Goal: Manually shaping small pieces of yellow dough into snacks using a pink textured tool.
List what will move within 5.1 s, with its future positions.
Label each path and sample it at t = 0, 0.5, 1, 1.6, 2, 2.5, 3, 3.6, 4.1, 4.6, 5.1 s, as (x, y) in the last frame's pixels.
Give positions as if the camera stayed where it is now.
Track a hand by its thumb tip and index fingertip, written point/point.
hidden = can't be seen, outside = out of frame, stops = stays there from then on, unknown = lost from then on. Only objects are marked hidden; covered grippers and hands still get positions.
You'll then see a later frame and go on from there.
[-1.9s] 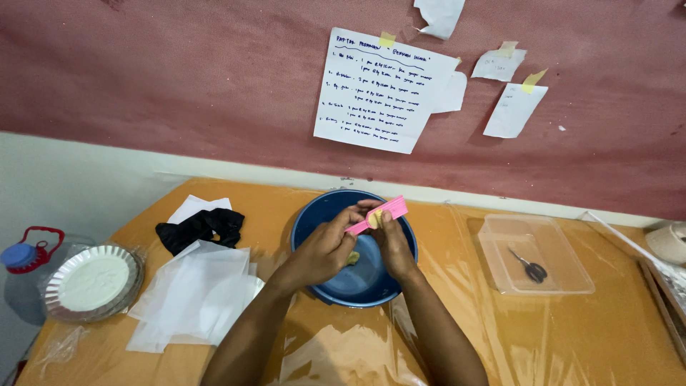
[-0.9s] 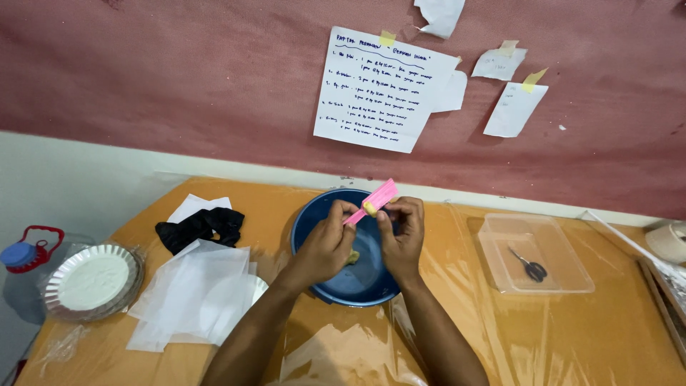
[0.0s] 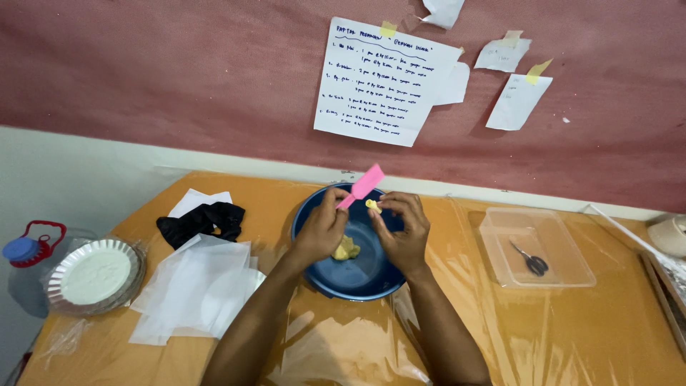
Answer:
pink ridged paddle: (363, 186) (355, 188) (340, 172) (344, 174) (350, 209) (346, 215) (350, 220) (350, 221) (349, 223) (341, 218) (234, 234)
small yellow dough piece: (373, 206) (398, 195) (360, 220) (361, 242) (366, 239) stops
clear plastic container: (536, 248) (536, 248) (536, 248) (536, 248) (538, 247) (485, 271) (581, 240) (591, 245) (485, 272) (463, 274) (470, 280)
left hand: (344, 212)/(349, 200) (339, 212)/(344, 200) (326, 199)/(330, 187) (326, 202)/(332, 189) (333, 210)/(334, 212) (335, 215)/(333, 218) (333, 217)/(337, 220) (333, 218)/(337, 221) (336, 219)/(334, 223) (336, 215)/(335, 215) (198, 242)/(196, 218)
right hand: (369, 207)/(377, 204) (393, 199)/(398, 188) (362, 224)/(358, 217) (361, 236)/(360, 228) (502, 262)/(526, 250) (453, 314)/(451, 298) (651, 273)/(652, 266) (666, 257)/(658, 263) (462, 310)/(460, 311) (459, 300)/(460, 285) (357, 292)/(355, 283)

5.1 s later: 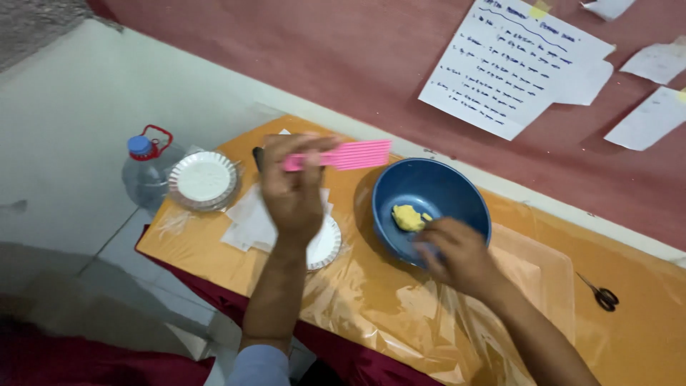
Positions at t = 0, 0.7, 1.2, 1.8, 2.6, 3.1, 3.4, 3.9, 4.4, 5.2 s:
pink ridged paddle: (345, 157) (226, 230) (244, 226) (255, 223) (436, 215) (483, 217) (488, 220) (488, 226) (492, 225) (455, 264)
white parchment sheet: (257, 220) (257, 220) (284, 227) (288, 222) (551, 216) (552, 250) (530, 248) (568, 269) (552, 261) (534, 269)
left hand: (320, 155)/(319, 139) (198, 227)/(206, 220) (220, 218)/(230, 210) (233, 215)/(243, 208) (426, 209)/(442, 207) (491, 208)/(515, 212) (496, 214)/(516, 217) (563, 238)/(572, 241) (559, 245)/(561, 250) (506, 280)/(504, 286)
right hand: (416, 248)/(415, 240) (291, 192)/(290, 179) (291, 199)/(296, 191) (300, 187)/(297, 185) (593, 228)/(615, 206) (536, 283)/(533, 286) (541, 282)/(537, 280) (586, 263)/(581, 262) (576, 279)/(575, 269) (582, 284)/(571, 273)

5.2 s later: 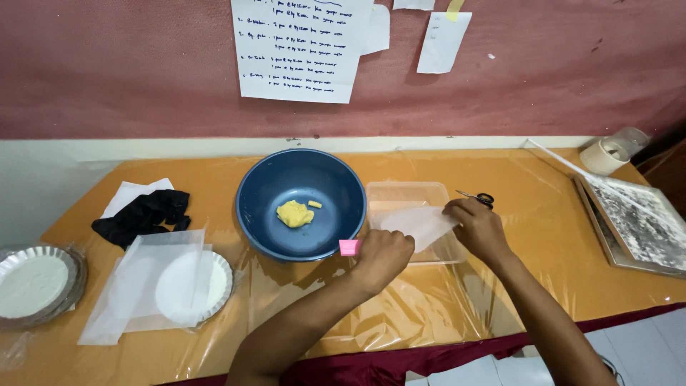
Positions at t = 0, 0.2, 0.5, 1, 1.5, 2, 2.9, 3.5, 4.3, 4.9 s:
pink ridged paddle: (352, 248) (349, 255) (348, 262) (346, 260) (348, 260) (347, 261) (346, 266) (345, 263) (313, 265) hidden
white parchment sheet: (418, 225) (412, 228) (408, 233) (403, 233) (404, 232) (406, 232) (403, 231) (402, 226) (400, 230) (402, 235)
left hand: (399, 245)/(400, 251) (396, 254)/(396, 261) (396, 257)/(394, 264) (387, 254)/(385, 264) (391, 255)/(390, 265) (390, 256)/(389, 264) (388, 260)/(385, 268) (389, 260)/(388, 266) (370, 267)/(396, 265) (303, 223)/(339, 199)
right hand: (461, 221)/(450, 215) (456, 224)/(445, 224) (453, 242)/(446, 241) (434, 241)/(433, 242) (398, 221)/(406, 210) (413, 214)/(415, 199) (421, 226)/(412, 208) (393, 245)/(384, 216) (384, 249)/(374, 219) (388, 235)/(378, 212)

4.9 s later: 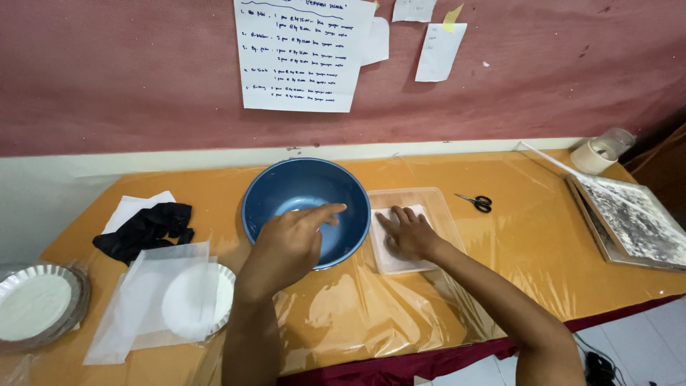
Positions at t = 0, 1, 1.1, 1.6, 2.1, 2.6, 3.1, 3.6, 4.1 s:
pink ridged paddle: hidden hidden hidden hidden (247, 223) (218, 220) (213, 225) (249, 222) hidden
small yellow dough piece: (316, 212) (316, 212) (316, 212) (316, 212) (316, 212) (324, 197) (334, 179) hidden hidden
left hand: (311, 229)/(346, 205) (311, 225)/(343, 205) (311, 225)/(343, 204) (303, 229)/(338, 205) (258, 207)/(285, 195) (235, 200)/(254, 186) (234, 204)/(257, 192) (264, 205)/(288, 192) (275, 207)/(295, 196)
right hand: (389, 239)/(378, 217) (395, 237)/(402, 213) (385, 247)/(400, 214) (380, 248)/(400, 210) (324, 214)/(313, 203) (312, 213)/(307, 207) (337, 186)/(332, 175) (381, 215)/(376, 207) (380, 212)/(377, 212)

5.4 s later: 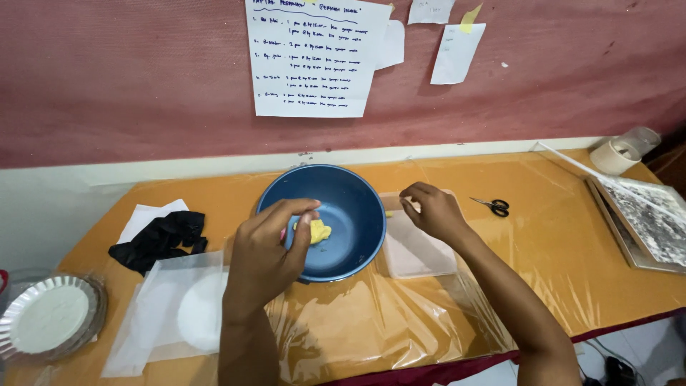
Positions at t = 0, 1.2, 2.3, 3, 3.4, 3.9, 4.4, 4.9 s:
pink ridged paddle: hidden (298, 189) hidden hidden (302, 214) (294, 213) (297, 216) (307, 219)
small yellow dough piece: hidden hidden (342, 209) (371, 175) (338, 189) (314, 217) (315, 219) (325, 220)
large yellow dough lump: (316, 231) (311, 232) (325, 216) (323, 235) (322, 248) stops
left hand: (304, 215)/(321, 208) (311, 184)/(301, 201) (330, 227)/(320, 222) (331, 216)/(321, 214) (254, 185)/(269, 213) (233, 194)/(256, 218) (239, 194)/(260, 220) (244, 203)/(266, 229)
right hand: (404, 203)/(402, 198) (323, 234)/(326, 225) (342, 220)/(340, 208) (375, 173)/(373, 168) (335, 197)/(339, 178) (317, 216)/(315, 213) (315, 222)/(315, 217) (327, 216)/(318, 205)

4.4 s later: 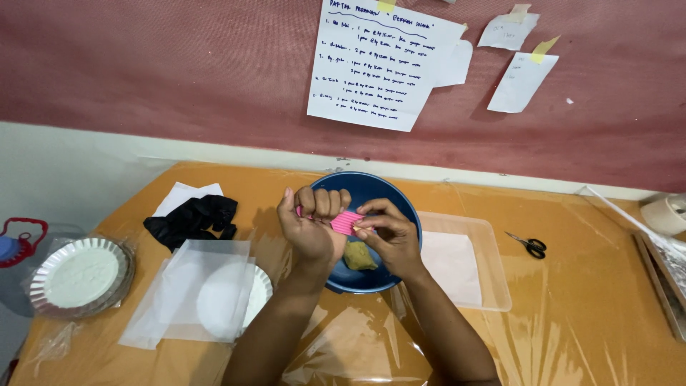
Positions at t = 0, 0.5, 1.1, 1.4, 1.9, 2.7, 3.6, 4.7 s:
pink ridged paddle: (341, 222) (349, 226) (397, 224) (402, 227) (411, 221) (405, 213) (408, 223) (408, 222)
small yellow dough piece: (357, 227) (364, 230) (413, 223) (416, 226) (420, 219) (411, 214) (418, 220) (419, 219)
left hand: (288, 190)/(304, 220) (294, 200)/(310, 229) (374, 212)/(378, 203) (380, 230)/(374, 244) (392, 225)/(385, 237) (385, 214)/(377, 233) (386, 224)/(382, 240) (387, 224)/(381, 241)
right hand: (357, 231)/(357, 225) (367, 226)/(358, 213) (413, 218)/(409, 241) (413, 221)/(411, 243) (432, 208)/(402, 217) (420, 201)/(394, 189) (432, 210)/(405, 227) (422, 212)/(401, 234)

